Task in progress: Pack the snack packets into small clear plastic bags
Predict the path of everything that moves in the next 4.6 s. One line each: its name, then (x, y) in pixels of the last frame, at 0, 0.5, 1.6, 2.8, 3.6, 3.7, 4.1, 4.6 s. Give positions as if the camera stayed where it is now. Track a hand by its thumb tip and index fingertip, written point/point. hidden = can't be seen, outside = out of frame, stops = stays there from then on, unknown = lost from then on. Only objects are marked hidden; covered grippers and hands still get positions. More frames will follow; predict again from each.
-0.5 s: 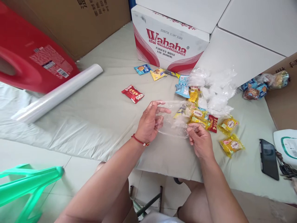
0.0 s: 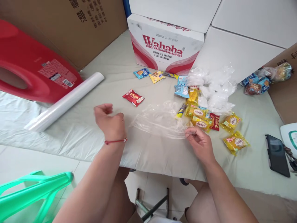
clear plastic film: (160, 121) (166, 152) (183, 158) (162, 136) (169, 138) (170, 137) (171, 135) (164, 147)
right hand: (186, 135)/(185, 133) (197, 187)/(183, 184) (195, 123)/(198, 126) (193, 125)/(195, 127) (204, 133)/(206, 134) (204, 136)/(211, 130) (164, 164)/(164, 166) (151, 189)/(151, 188)

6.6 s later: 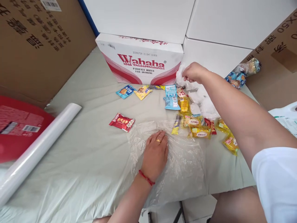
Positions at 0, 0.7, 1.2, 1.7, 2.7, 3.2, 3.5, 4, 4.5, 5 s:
clear plastic film: (169, 162) (170, 163) (169, 163) (169, 165) (167, 165) (169, 162) (168, 162) (166, 161) (164, 162) (162, 161)
dark brown snack packet: (181, 92) (181, 92) (182, 91) (187, 84) (166, 148) stops
flat yellow snack packet with dark stripe: (143, 92) (143, 92) (143, 92) (143, 92) (143, 92) (143, 92) (140, 94) (159, 107) (160, 147) (160, 148)
crumpled ball of clear plastic: (184, 77) (181, 78) (179, 87) stops
left hand: (166, 144)/(169, 136) (166, 144)/(169, 136) (169, 143)/(169, 136) (162, 140)/(164, 137) (154, 135)/(158, 129) (151, 134)/(154, 127) (143, 132)/(147, 124) (144, 137)/(144, 127) (144, 139)/(147, 128) (144, 138)/(146, 128)
right hand: (181, 77)/(182, 78) (185, 90)/(184, 85) (185, 92)/(180, 86) (189, 93)/(195, 86) (170, 155)/(164, 145) (160, 131)/(162, 133) (147, 93)/(138, 91) (159, 106)/(156, 106) (156, 157)/(155, 136) (162, 154)/(158, 141)

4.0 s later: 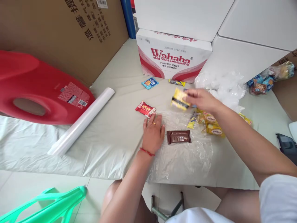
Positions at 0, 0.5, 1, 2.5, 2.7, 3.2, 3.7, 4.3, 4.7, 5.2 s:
clear plastic film: (181, 149) (178, 150) (177, 148) (175, 148) (178, 149) (179, 149) (180, 156) (176, 150) (177, 146) (172, 147)
dark brown snack packet: (179, 137) (179, 137) (179, 137) (179, 137) (179, 137) (179, 137) (166, 137) (168, 137) (169, 136) (173, 137)
flat yellow snack packet with dark stripe: (181, 100) (177, 136) (176, 137) (172, 139) (175, 140) (174, 139) (171, 140) (173, 139) (174, 138) (172, 140)
left hand: (163, 125)/(163, 117) (163, 126)/(165, 118) (163, 126)/(165, 118) (163, 122)/(161, 114) (172, 131)/(165, 116) (171, 133)/(159, 114) (171, 139)/(155, 118) (156, 142)/(156, 119) (163, 136)/(165, 114) (141, 153)/(153, 155)
right hand: (182, 98)/(179, 99) (173, 143)/(174, 125) (178, 142)/(175, 130) (173, 147)/(169, 132) (176, 141)/(172, 125) (173, 116)/(172, 116) (173, 142)/(172, 144) (175, 150)/(168, 157) (175, 152)/(172, 158) (177, 152)/(174, 161)

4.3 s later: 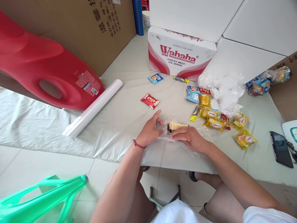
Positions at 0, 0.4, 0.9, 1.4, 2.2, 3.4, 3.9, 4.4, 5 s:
clear plastic film: (179, 138) (180, 135) (175, 135) (176, 138) (182, 140) (174, 132) (168, 130) (171, 131) (166, 130)
dark brown snack packet: (171, 128) (172, 127) (176, 128) (176, 128) (179, 127) (171, 131) stops
flat yellow snack packet with dark stripe: (177, 127) (177, 126) (175, 129) (175, 129) (181, 130) (173, 130) (173, 129) (173, 131) (171, 131)
left hand: (160, 130)/(161, 110) (167, 125)/(170, 106) (147, 139)/(157, 142) (169, 123)/(179, 125) (178, 138)/(182, 137) (160, 136)/(171, 128) (152, 126)/(152, 130) (164, 127)/(158, 127) (155, 123)/(150, 127)
right hand: (178, 138)/(172, 143) (178, 138)/(175, 144) (180, 140)/(176, 147) (184, 143)/(180, 149) (189, 150)/(183, 154) (174, 124)/(174, 125) (176, 124)/(176, 127) (176, 125)/(177, 127) (173, 129)/(166, 131)

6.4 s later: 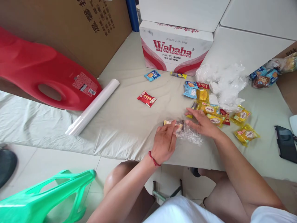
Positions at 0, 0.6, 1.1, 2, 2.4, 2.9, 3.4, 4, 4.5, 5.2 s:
clear plastic film: (182, 130) (184, 131) (186, 134) (182, 129) (177, 134) (178, 127) (190, 122) (187, 121) (207, 123) (275, 84)
dark brown snack packet: (174, 125) (175, 125) (178, 127) (173, 122) (177, 127) (181, 125) (194, 121) (188, 120) (208, 124) (275, 84)
flat yellow snack packet with dark stripe: (173, 126) (174, 127) (176, 131) (171, 126) (174, 131) (172, 125) (184, 121) (179, 119) (198, 119) hidden
left hand: (174, 133)/(179, 120) (174, 129)/(167, 119) (179, 133)/(172, 126) (173, 127)/(170, 116) (177, 134)/(174, 115) (184, 138)/(194, 135) (176, 127)/(176, 122) (190, 123)/(183, 118) (194, 124)/(193, 120) (182, 122)/(181, 117)
right hand: (186, 121)/(185, 110) (196, 137)/(196, 136) (200, 132)/(202, 134) (201, 130)/(202, 133) (186, 139)/(185, 123) (180, 134)/(178, 131) (195, 121)/(191, 119) (187, 127)/(186, 114) (212, 129)/(210, 118) (276, 79)/(273, 82)

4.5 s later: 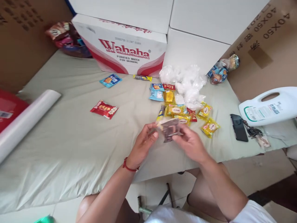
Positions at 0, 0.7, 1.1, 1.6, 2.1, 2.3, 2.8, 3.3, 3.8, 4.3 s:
clear plastic film: (169, 129) (225, 81) (225, 83) stops
dark brown snack packet: (171, 130) (225, 81) (225, 83) stops
bunch of crumpled clear plastic: (192, 95) (192, 95) (192, 95) (192, 95) (190, 92) (188, 89) (182, 83) stops
yellow wrapped cake: (205, 111) (205, 111) (205, 111) (205, 111) (205, 111) (205, 111) (205, 111) (205, 111) (198, 118) hidden
yellow wrapped cake: (210, 128) (210, 128) (210, 128) (210, 128) (210, 128) (210, 128) (210, 128) (210, 128) (200, 134) hidden
yellow wrapped cake: (183, 120) (183, 120) (183, 120) (170, 115) (168, 116) (168, 116) (168, 116) (168, 116) (168, 116) (140, 107)
yellow wrapped cake: (175, 110) (175, 110) (175, 110) (175, 110) (175, 110) (175, 110) (175, 110) (175, 110) (175, 110) (141, 96)
small red snack packet: (192, 115) (192, 115) (192, 115) (192, 115) (192, 115) (192, 115) (192, 115) (192, 115) (192, 115) (154, 92)
yellow wrapped cake: (169, 97) (169, 97) (169, 97) (169, 97) (169, 97) (169, 97) (169, 97) (169, 97) (169, 97) (150, 87)
light blue snack packet: (157, 96) (157, 96) (157, 96) (157, 96) (157, 96) (157, 96) (157, 96) (157, 96) (157, 96) (139, 82)
left hand: (157, 133)/(159, 127) (150, 130)/(149, 125) (139, 142)/(141, 146) (119, 131)/(119, 129) (125, 133)/(126, 130) (127, 132)/(129, 130) (132, 133)/(135, 130) (133, 130)/(135, 127) (134, 132)/(137, 129) (139, 126)/(142, 125)
right hand: (176, 133)/(174, 122) (227, 75)/(226, 78) unknown

